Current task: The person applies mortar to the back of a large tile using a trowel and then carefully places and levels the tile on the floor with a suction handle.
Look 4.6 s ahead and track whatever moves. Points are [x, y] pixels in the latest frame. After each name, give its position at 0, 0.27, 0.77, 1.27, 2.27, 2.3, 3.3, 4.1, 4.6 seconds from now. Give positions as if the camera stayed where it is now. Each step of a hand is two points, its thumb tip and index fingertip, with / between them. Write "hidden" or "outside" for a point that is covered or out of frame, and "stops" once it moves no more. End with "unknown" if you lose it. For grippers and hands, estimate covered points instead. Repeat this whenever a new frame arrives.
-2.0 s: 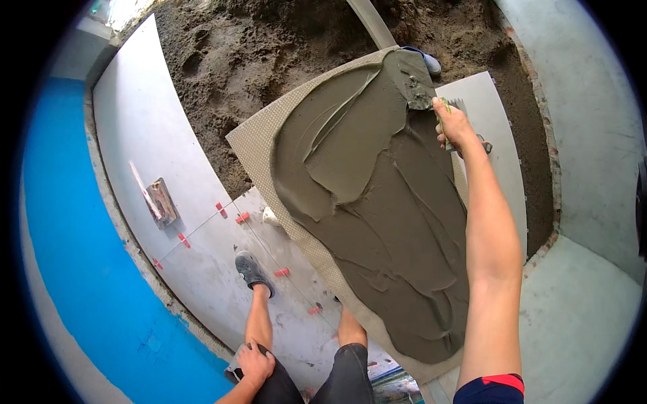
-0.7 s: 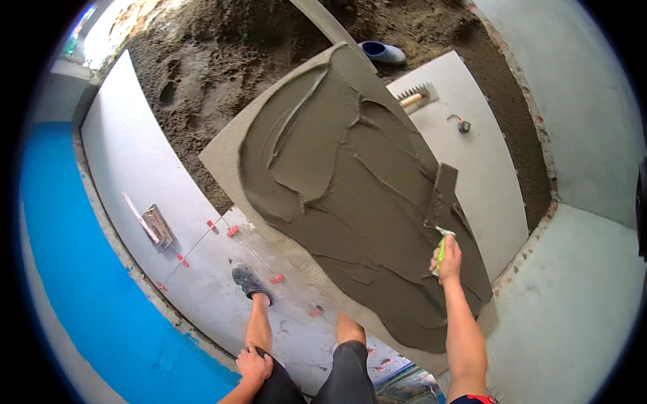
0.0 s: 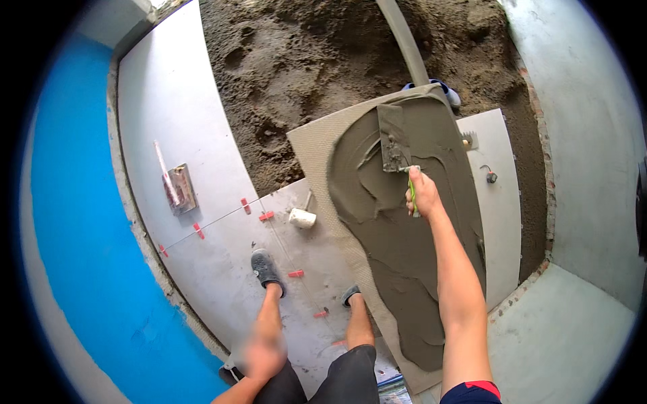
flat trowel with green handle: [397, 155] [351, 170] [311, 192] [402, 159] [379, 170] [390, 164] [384, 189] [378, 270] [373, 316]
left hand: [282, 350]/[266, 335] [278, 347]/[261, 332] [276, 348]/[260, 330] [277, 347]/[261, 331] [274, 349]/[257, 333] [274, 349]/[257, 333] [278, 350]/[263, 335] [248, 332]/[237, 310] [234, 336]/[228, 314]
right hand: [413, 167]/[410, 185] [366, 184]/[366, 201] [315, 209]/[329, 216] [412, 182]/[406, 193] [390, 187]/[401, 188] [404, 180]/[413, 184] [404, 209]/[404, 221] [362, 300]/[367, 302] [336, 337]/[345, 336]

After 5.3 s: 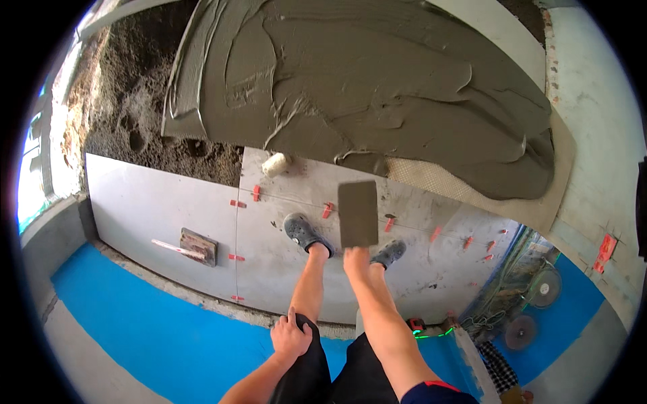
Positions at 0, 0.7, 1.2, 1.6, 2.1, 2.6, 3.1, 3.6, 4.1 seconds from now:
flat trowel with green handle: [358, 220] [506, 153] [532, 122] [550, 179] [536, 185] [541, 225] [550, 228] [497, 242] [559, 204]
left hand: [305, 326]/[290, 308] [304, 321]/[289, 302] [318, 322]/[299, 307] [317, 322]/[298, 307] [317, 321]/[299, 304] [317, 318]/[302, 301] [323, 323]/[306, 307] [329, 330]/[312, 314] [339, 334]/[321, 320]
right hand: [347, 245]/[352, 237] [496, 170]/[497, 179] [522, 132]/[519, 138] [541, 176]/[534, 181] [530, 200]/[522, 204] [534, 236]/[525, 236] [543, 250]/[534, 252] [510, 264]/[503, 265] [555, 218]/[552, 224]

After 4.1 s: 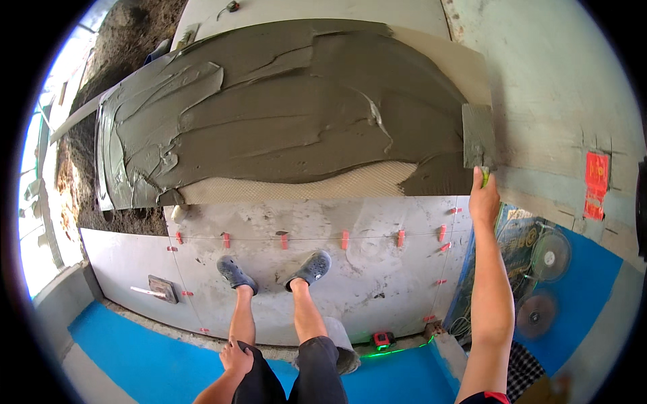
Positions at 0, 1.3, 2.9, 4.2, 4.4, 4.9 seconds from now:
flat trowel with green handle: [479, 145] [403, 265] [272, 371] [426, 74] [333, 91] [261, 138]
left hand: [246, 351]/[229, 338] [205, 320]/[196, 299] [210, 320]/[212, 295] [194, 266]/[196, 234] stops
right hand: [476, 168]/[483, 178] [398, 323]/[375, 320] [250, 371]/[250, 372] [427, 108]/[440, 107] [366, 122]/[376, 113] [293, 177]/[302, 176]

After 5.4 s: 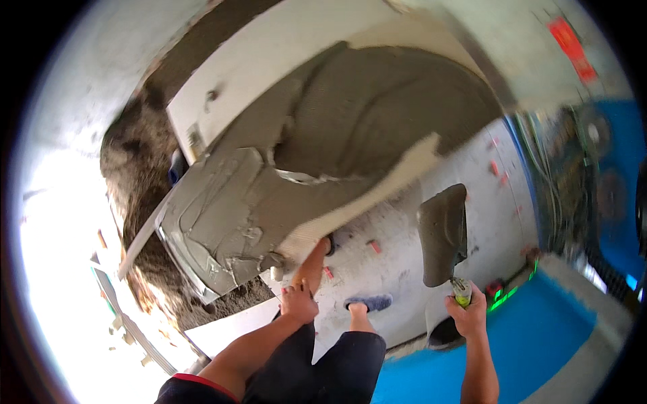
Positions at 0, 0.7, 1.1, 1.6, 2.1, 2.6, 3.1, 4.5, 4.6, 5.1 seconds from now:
flat trowel with green handle: [445, 246] [454, 349] [435, 342] [411, 339] [429, 338] [370, 188] [439, 154] [305, 234] [304, 252] [323, 221]
left hand: [310, 303]/[302, 283] [290, 301]/[285, 280] [288, 308]/[285, 287] [290, 316]/[284, 295] [303, 313]/[293, 293] [310, 298]/[301, 276] [307, 296]/[299, 273] [332, 325]/[319, 313] stops
right hand: [446, 300]/[451, 296] [433, 361]/[438, 360] [416, 355]/[425, 355] [393, 353]/[395, 353] [402, 351]/[409, 348] [368, 226]/[379, 224] [441, 186]/[439, 194] [322, 258]/[332, 253] [322, 272]/[333, 264] [341, 245]/[349, 254]

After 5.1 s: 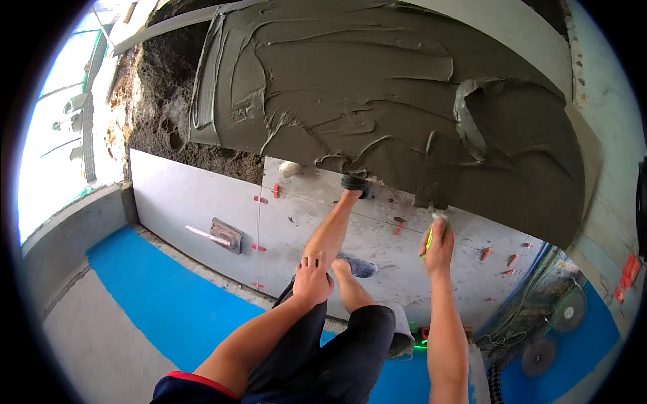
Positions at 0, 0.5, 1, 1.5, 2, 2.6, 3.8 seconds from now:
flat trowel with green handle: [435, 184] [308, 172] [504, 160] [505, 199] [556, 207] [505, 127] [561, 219]
left hand: [327, 277]/[322, 253] [334, 278]/[331, 254] [358, 262]/[359, 234] [363, 252]/[365, 222] [351, 248]/[359, 221] [355, 243]/[361, 218] [351, 234]/[356, 207]
right hand: [433, 222]/[424, 233] [327, 211]/[338, 210] [497, 192]/[501, 199] [504, 233]/[493, 238] [548, 233]/[549, 240] [507, 157]/[492, 161] [555, 232]/[547, 236]

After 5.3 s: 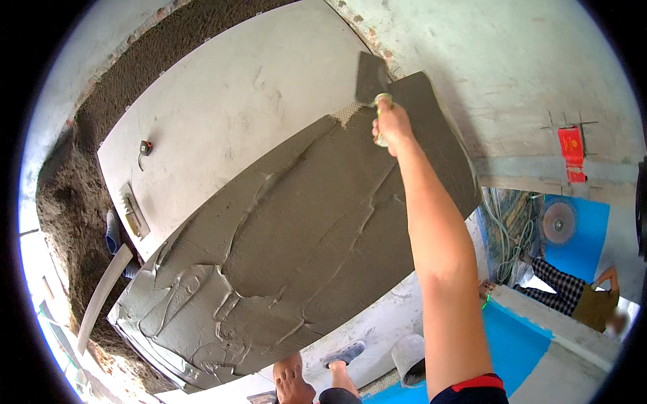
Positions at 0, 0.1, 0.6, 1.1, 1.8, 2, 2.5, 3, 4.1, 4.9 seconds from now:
flat trowel with green handle: [372, 87] [349, 96] [333, 104] [309, 196] [426, 115] [440, 134] [490, 209] [427, 106] [450, 180] [418, 334]
left hand: [301, 382]/[293, 362] [302, 382]/[294, 362] [305, 386]/[297, 364] [306, 384]/[296, 365] [298, 381]/[293, 360] [298, 381]/[292, 360] [298, 382]/[291, 361] [298, 380]/[293, 359] [295, 381]/[288, 361] [280, 379]/[274, 363]
right hand: [381, 99]/[375, 112] [372, 112]/[366, 125] [342, 122]/[344, 134] [337, 233]/[349, 226] [430, 130]/[431, 139] [448, 146]/[443, 157] [484, 223]/[485, 229] [442, 121]/[436, 124] [443, 196]/[449, 196] [410, 358]/[407, 355]

